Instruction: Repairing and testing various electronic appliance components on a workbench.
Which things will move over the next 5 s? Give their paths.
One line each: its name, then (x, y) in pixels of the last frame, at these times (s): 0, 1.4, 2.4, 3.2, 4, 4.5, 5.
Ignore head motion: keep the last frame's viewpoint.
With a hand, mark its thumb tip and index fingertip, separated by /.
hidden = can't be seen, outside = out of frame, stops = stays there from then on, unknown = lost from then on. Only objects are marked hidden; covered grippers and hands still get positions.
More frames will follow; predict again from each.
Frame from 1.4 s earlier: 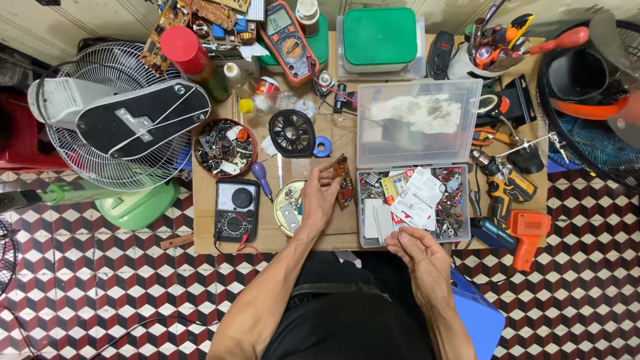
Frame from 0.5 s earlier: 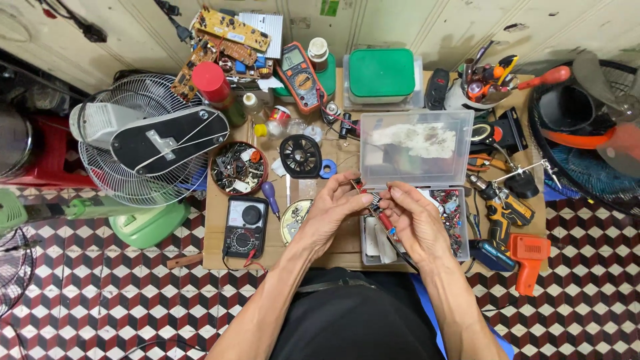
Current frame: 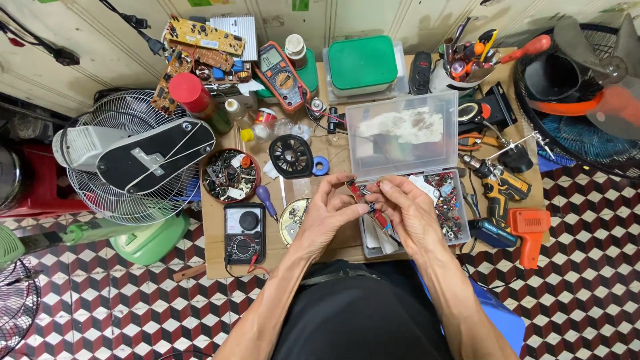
small brown circuit board: (371, 208) (363, 206) (361, 206) (348, 202) (351, 205) stops
left hand: (362, 210)/(352, 179) (360, 210)/(342, 167) (353, 198)/(352, 169) (328, 178)/(356, 178) (330, 182)/(356, 182) (331, 182)/(357, 182) (335, 181)/(367, 182)
right hand: (386, 185)/(380, 180) (366, 190)/(362, 186) (382, 186)/(374, 184) (392, 188)/(383, 184) (390, 193)/(385, 186) (395, 194)/(388, 186) (402, 196)/(396, 188)

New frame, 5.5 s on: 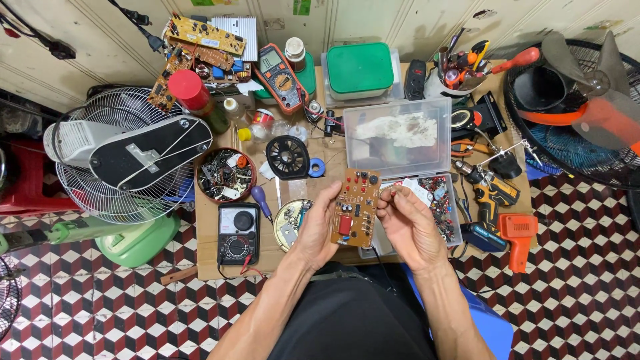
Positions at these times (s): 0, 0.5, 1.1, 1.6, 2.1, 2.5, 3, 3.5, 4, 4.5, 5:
tiny red LED with wire legs: (392, 187) (388, 188) (391, 189) (383, 190) (377, 193) (375, 194) (373, 192) (366, 190) hidden hidden hidden
right hand: (400, 198)/(394, 192) (399, 198)/(392, 192) (402, 201)/(396, 195) (391, 198)/(387, 192) (384, 200)/(380, 192) (383, 200)/(380, 192) (378, 199)/(376, 192) (370, 195)/(372, 189) stops

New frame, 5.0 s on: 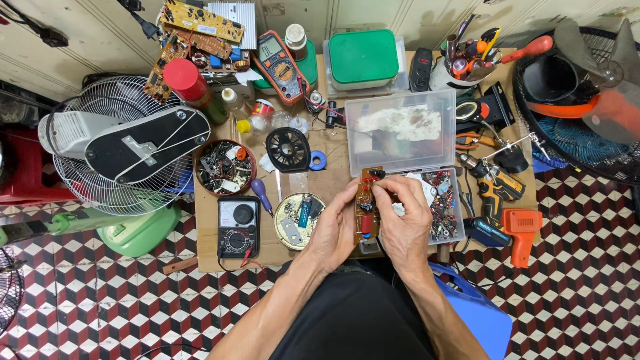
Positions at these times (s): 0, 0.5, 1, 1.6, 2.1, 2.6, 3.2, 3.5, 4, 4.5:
small brown circuit board: (367, 205) (338, 201) (330, 195) stops
tiny red LED with wire legs: hidden (379, 189) (412, 204) (413, 187) (431, 178) (449, 177) (472, 176) (450, 181) (366, 215) hidden
left hand: (351, 186)/(372, 173) (323, 183)/(342, 179) (320, 181)/(325, 184) (404, 191)/(408, 188) (415, 186)/(419, 184) (453, 186)/(454, 181) (458, 181)/(459, 172) (447, 190)/(442, 180) (364, 227)/(362, 214) (229, 304)/(234, 300)
right hand: (377, 190)/(379, 183) (387, 191)/(384, 185) (421, 209)/(416, 204) (421, 195)/(420, 188) (440, 191)/(442, 184) (494, 192)/(485, 184) (490, 174)/(487, 156) (458, 187)/(448, 182) (374, 218)/(368, 214) (275, 295)/(272, 281)

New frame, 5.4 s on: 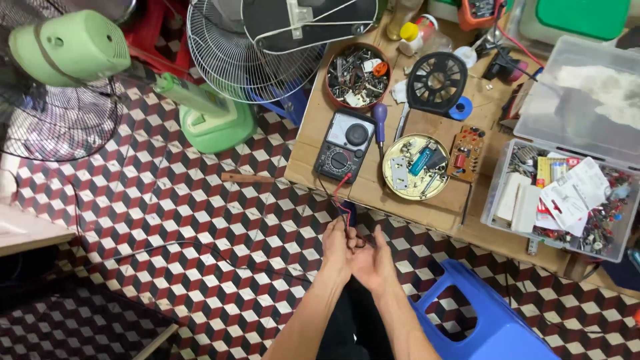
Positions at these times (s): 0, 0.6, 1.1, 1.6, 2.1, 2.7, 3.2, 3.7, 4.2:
red multimeter probe: hidden (447, 324) (451, 252) (356, 284) (443, 271) (461, 221) (508, 155) (479, 163) (478, 147)
black multimeter probe: hidden (423, 305) (383, 300) (311, 292) (433, 238) (438, 208) (495, 128) (492, 115) (489, 112)
tiny red LED with wire legs: hidden hidden hidden hidden hidden (470, 153) (456, 118) (448, 118) (460, 116)
left hand: (339, 217)/(346, 220) (319, 213)/(323, 214) (338, 247)/(342, 248) (297, 311)/(304, 308) (270, 258)/(279, 260) (459, 158)/(467, 154) (444, 123)/(447, 111) (436, 127)/(437, 118) (449, 132)/(439, 97)
right hand: (377, 227)/(355, 235) (484, 321)/(469, 306) (355, 293)/(345, 285) (407, 278)/(375, 251) (445, 262)/(443, 240) (470, 208)/(439, 187) (537, 118)/(470, 127) (482, 130)/(463, 127) (469, 125)/(459, 132)

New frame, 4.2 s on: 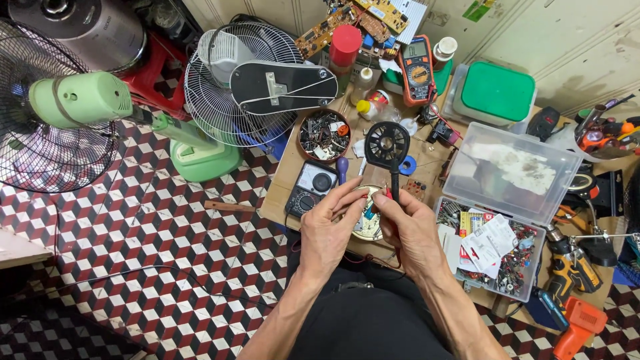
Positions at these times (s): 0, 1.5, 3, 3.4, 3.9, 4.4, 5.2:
red multimeter probe: (388, 215) (390, 225) (363, 236) (364, 242) (359, 238) (355, 238) (338, 246)
black multimeter probe: (395, 190) (402, 188) (371, 202) (372, 202) (366, 206) (387, 209) (358, 239)
tiny red LED with wire legs: (371, 192) (376, 194) (351, 192) (351, 194) (349, 191) (351, 196) (326, 205)
left hand: (362, 202)/(358, 177) (366, 202)/(372, 193) (344, 195)/(347, 189) (350, 198)/(348, 185) (347, 200)/(347, 191) (350, 202)/(350, 190) (325, 211)/(325, 195)
right hand: (380, 198)/(376, 202) (384, 200)/(379, 204) (363, 212)/(353, 209) (362, 211)/(353, 208) (363, 218)/(352, 215) (388, 214)/(383, 194) (349, 219)/(341, 201)

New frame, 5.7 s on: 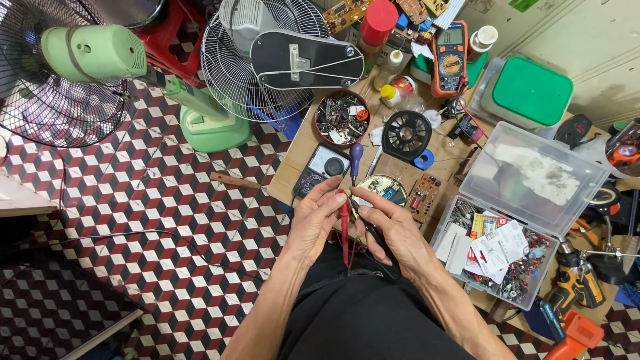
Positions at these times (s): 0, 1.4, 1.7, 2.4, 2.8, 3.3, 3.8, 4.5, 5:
red multimeter probe: (345, 230) (333, 240) (346, 236) (355, 232) (357, 229) (360, 229) (365, 225) stops
black multimeter probe: (372, 230) (359, 238) (372, 218) (374, 216) (376, 215) (376, 214) (383, 210) (394, 226) hidden
tiny red LED with wire legs: (341, 191) (332, 207) (335, 196) (340, 190) (337, 186) (348, 184) (355, 182) hidden hidden
left hand: (341, 197)/(340, 179) (332, 213)/(328, 192) (336, 202)/(334, 183) (334, 197)/(341, 186) (331, 192)/(339, 185) (340, 191)/(349, 185) (347, 188)/(356, 182) (363, 190)/(369, 185) (359, 191)/(364, 184)
right hand: (364, 209)/(352, 191) (351, 224)/(341, 209) (360, 215)/(354, 217) (353, 215)/(358, 221) (357, 215)/(360, 222) (362, 214)/(358, 214) (369, 211)/(365, 210) (395, 199)/(374, 211) (383, 208)/(372, 213)

